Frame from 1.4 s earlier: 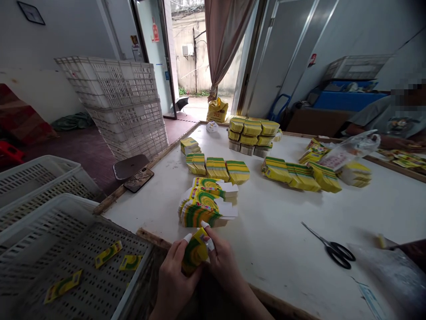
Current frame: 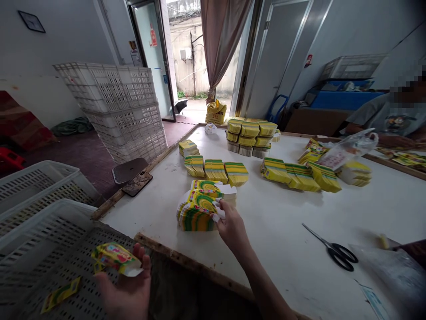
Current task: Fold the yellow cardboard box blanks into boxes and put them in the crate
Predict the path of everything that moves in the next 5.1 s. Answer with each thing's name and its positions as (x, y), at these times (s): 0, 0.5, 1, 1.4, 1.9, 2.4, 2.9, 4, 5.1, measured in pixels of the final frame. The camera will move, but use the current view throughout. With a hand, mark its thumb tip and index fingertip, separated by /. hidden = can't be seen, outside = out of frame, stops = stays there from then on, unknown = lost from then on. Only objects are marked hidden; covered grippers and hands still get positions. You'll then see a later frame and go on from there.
yellow-green cardboard box: (117, 259) (132, 272) stops
yellow-green cardboard box: (206, 204) (179, 234) (175, 247) (187, 245) (196, 257) (200, 254) (204, 249) (205, 256) (195, 255)
left hand: (110, 266)/(131, 252) (136, 272)/(157, 238) unknown
right hand: (215, 217)/(214, 204) (197, 250)/(195, 224) (184, 273)/(186, 248) (197, 251)/(195, 251) (203, 269)/(196, 263) (211, 237)/(217, 228) (220, 246)/(215, 249) (202, 266)/(197, 241) (208, 258)/(203, 232)

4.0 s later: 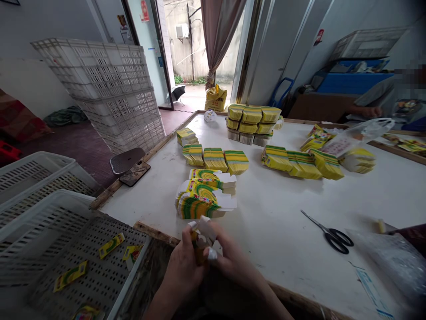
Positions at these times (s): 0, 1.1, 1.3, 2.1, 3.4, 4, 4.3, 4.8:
yellow-green cardboard box: (202, 242) (194, 241) (193, 239) (61, 301) stops
yellow-green cardboard box: (207, 194) (207, 194) (207, 194) (181, 215) (189, 264) (197, 241) (205, 255) (209, 250)
left hand: (204, 251)/(197, 227) (194, 251)/(188, 229) (193, 251)/(186, 230) (151, 259)/(159, 229) (161, 262)/(174, 222) (205, 253)/(184, 228) (211, 263)/(192, 236) (210, 261)/(201, 232)
right hand: (200, 252)/(195, 228) (206, 244)/(200, 219) (204, 236)/(202, 213) (200, 230)/(199, 207) (207, 251)/(200, 254) (217, 244)/(218, 233) (215, 237)/(205, 240) (213, 237)/(207, 233)

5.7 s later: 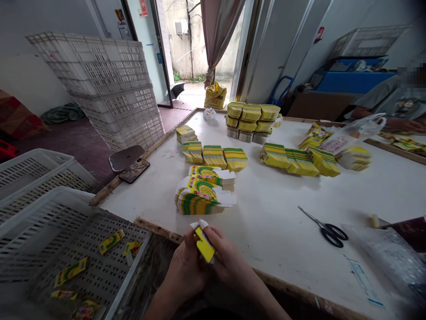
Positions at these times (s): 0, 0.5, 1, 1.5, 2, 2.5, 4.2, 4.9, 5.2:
yellow-green cardboard box: (204, 245) (200, 242) (198, 240) (200, 242) (198, 236) (197, 236) (88, 255) stops
yellow-green cardboard box: (206, 190) (206, 190) (206, 190) (206, 190) (206, 190) (206, 190) (204, 185) (168, 244) (184, 234)
left hand: (207, 258)/(200, 229) (196, 251)/(193, 228) (197, 249)/(194, 227) (200, 253)/(197, 229) (188, 230)/(182, 221) (187, 231)/(182, 222) (147, 233)/(139, 228) unknown
right hand: (203, 252)/(196, 224) (206, 249)/(196, 230) (206, 246)/(195, 227) (205, 252)/(201, 239) (209, 244)/(206, 231) (208, 251)/(206, 236) (216, 200)/(215, 182) (179, 268)/(182, 237) (193, 242)/(192, 239)

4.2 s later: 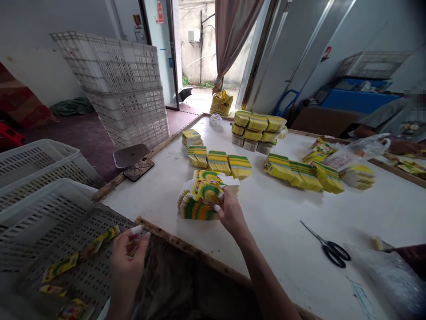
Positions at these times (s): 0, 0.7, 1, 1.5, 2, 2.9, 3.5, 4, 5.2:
yellow-green cardboard box: (209, 191) (170, 249) (184, 240) (184, 270) (188, 244) (198, 255) (200, 255) (197, 247) (67, 261)
right hand: (219, 206)/(219, 189) (182, 273)/(185, 242) (196, 248)/(194, 245) (205, 260)/(199, 259) (211, 252)/(210, 245) (212, 244)/(202, 235) (205, 240)/(199, 241) (205, 251)/(203, 229) (232, 208)/(227, 201)

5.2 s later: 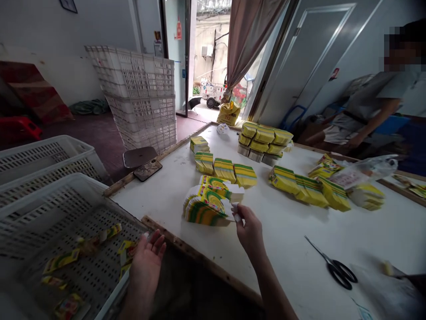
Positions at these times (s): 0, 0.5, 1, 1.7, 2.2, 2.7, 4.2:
yellow-green cardboard box: (87, 246) (78, 220) stops
yellow-green cardboard box: (216, 202) (215, 199) (180, 242) (196, 239) (199, 251) (197, 242) (203, 256)
left hand: (146, 237)/(151, 234) (169, 236)/(170, 232) (165, 240)/(182, 232) (188, 237)/(188, 232) (182, 245)/(188, 223) (208, 254)/(189, 230) (209, 271)/(208, 247)
right hand: (237, 215)/(233, 208) (224, 213)/(224, 200) (187, 270)/(192, 239) (206, 245)/(203, 246) (221, 246)/(210, 247) (212, 259)/(208, 250) (200, 263)/(198, 234)

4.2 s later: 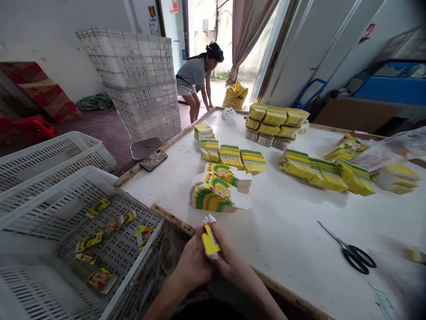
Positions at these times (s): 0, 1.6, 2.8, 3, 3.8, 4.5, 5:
yellow-green cardboard box: (210, 240) hidden (143, 234) stops
yellow-green cardboard box: (222, 189) (219, 187) (175, 231) (181, 230) (206, 232) (210, 232) (218, 238)
left hand: (216, 253)/(215, 232) (170, 221)/(160, 211) (156, 224)/(178, 218) (160, 233)/(188, 216) (213, 256)/(206, 215) (213, 243)/(199, 215) (214, 250)/(210, 228)
right hand: (207, 247)/(205, 220) (231, 197)/(227, 187) unknown

